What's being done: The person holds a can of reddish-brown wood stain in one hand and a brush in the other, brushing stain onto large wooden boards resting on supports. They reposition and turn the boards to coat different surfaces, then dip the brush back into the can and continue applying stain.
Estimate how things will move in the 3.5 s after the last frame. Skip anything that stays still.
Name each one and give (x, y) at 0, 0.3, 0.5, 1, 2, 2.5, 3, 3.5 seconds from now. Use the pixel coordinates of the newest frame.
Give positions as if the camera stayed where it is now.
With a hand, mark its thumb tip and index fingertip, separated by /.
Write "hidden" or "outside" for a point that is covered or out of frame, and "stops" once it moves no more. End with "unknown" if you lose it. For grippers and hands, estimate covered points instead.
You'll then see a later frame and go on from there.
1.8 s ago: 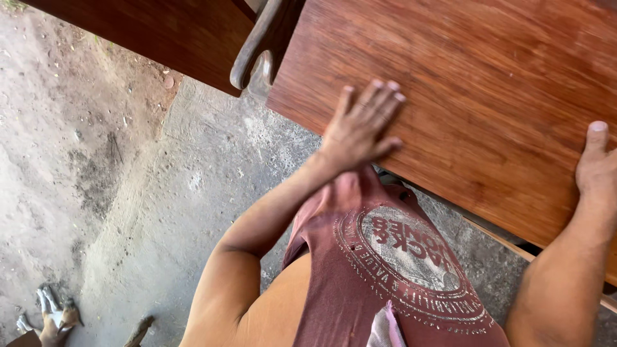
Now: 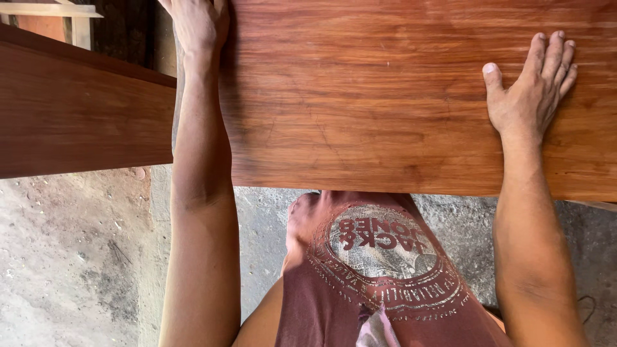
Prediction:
large reddish-brown wooden board: (443, 63) (438, 77) (417, 91) (433, 114) (458, 122) (458, 111) (484, 102) (424, 77)
small yellow-labelled can of wood stain: hidden hidden hidden hidden hidden (464, 208) (582, 215) (386, 132)
thin dark-handled stain applicator: hidden hidden hidden hidden hidden (486, 197) outside (402, 141)
right hand: (488, 67)/(543, 36) (486, 63)/(542, 34) (482, 60)/(534, 29) (468, 212)/(471, 194) (460, 138)/(475, 122) (474, 203)/(488, 187) (603, 225)/outside (401, 175)/(429, 115)

